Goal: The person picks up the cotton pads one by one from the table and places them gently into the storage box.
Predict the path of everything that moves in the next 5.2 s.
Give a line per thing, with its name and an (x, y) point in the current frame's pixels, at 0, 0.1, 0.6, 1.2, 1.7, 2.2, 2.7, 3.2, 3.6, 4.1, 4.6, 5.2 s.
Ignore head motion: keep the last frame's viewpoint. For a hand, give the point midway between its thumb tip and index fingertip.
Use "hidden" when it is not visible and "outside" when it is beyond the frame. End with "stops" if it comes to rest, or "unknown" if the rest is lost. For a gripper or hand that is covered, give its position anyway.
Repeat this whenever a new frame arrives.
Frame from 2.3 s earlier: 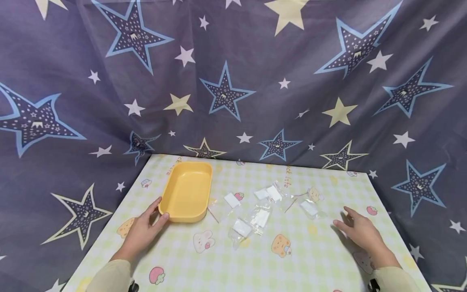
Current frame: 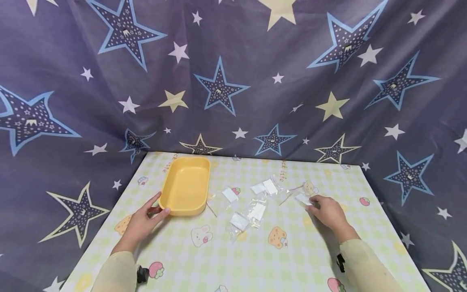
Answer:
cotton pad in clear bag: (302, 197) (303, 197) (307, 192) (298, 181) (283, 168) (263, 168) (233, 179) (212, 182) (204, 181) (191, 192) (186, 195) (186, 195)
right hand: (302, 202) (302, 202) (309, 192) (298, 177) (285, 169) (265, 169) (233, 176) (208, 183) (202, 182) (197, 184) (223, 183) (281, 180)

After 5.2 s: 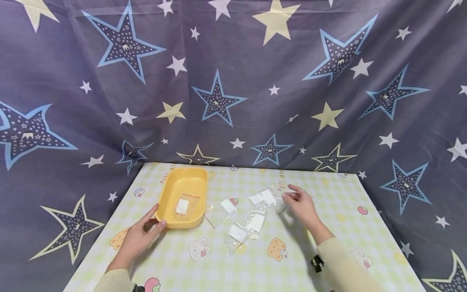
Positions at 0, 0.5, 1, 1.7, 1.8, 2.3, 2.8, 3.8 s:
cotton pad in clear bag: (271, 200) (271, 200) (271, 200) (271, 200) (271, 200) (271, 200) (276, 200) (281, 198)
right hand: (279, 189) (306, 196) (299, 194) (287, 194) (286, 195) (285, 197) (288, 194) (288, 186)

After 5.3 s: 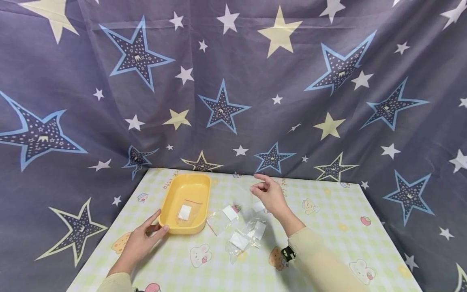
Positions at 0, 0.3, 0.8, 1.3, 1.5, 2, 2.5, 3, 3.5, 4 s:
cotton pad in clear bag: (244, 193) (219, 192) (196, 201) (186, 212) stops
right hand: (246, 181) (224, 178) (198, 189) (194, 195) (197, 194) (221, 194) (272, 195) (273, 197) (270, 200) (271, 201)

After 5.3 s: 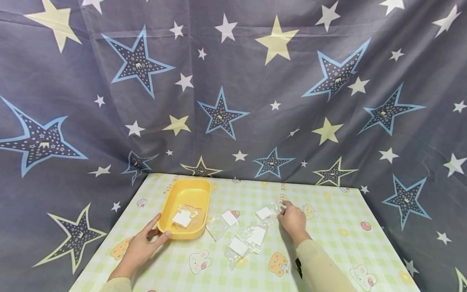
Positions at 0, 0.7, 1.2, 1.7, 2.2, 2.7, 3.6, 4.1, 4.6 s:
cotton pad in clear bag: (266, 212) (268, 212) (269, 210) (270, 211) (274, 210) (271, 206) (247, 200) (223, 200) (202, 205)
right hand: (275, 208) (279, 206) (279, 202) (280, 202) (282, 201) (279, 197) (257, 194) (233, 196) (212, 200)

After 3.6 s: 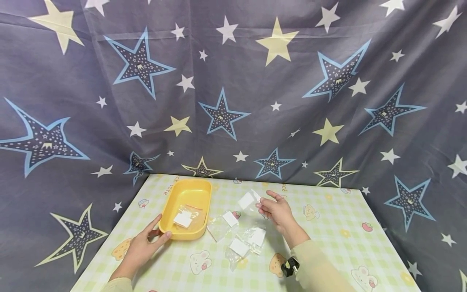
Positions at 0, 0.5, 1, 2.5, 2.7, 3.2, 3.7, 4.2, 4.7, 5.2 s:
cotton pad in clear bag: (248, 200) (224, 201) (203, 206) (191, 220) stops
right hand: (258, 195) (234, 196) (213, 200) (198, 200) (204, 200) (235, 205) (266, 204) (267, 223) (260, 225) (258, 228)

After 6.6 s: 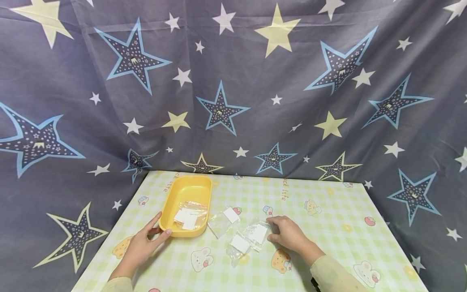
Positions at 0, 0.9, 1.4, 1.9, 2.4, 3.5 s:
cotton pad in clear bag: (258, 234) (256, 236) (280, 229) (299, 226) (298, 226) (292, 219)
right hand: (260, 227) (261, 224) (287, 218) (308, 220) (302, 222) (296, 217)

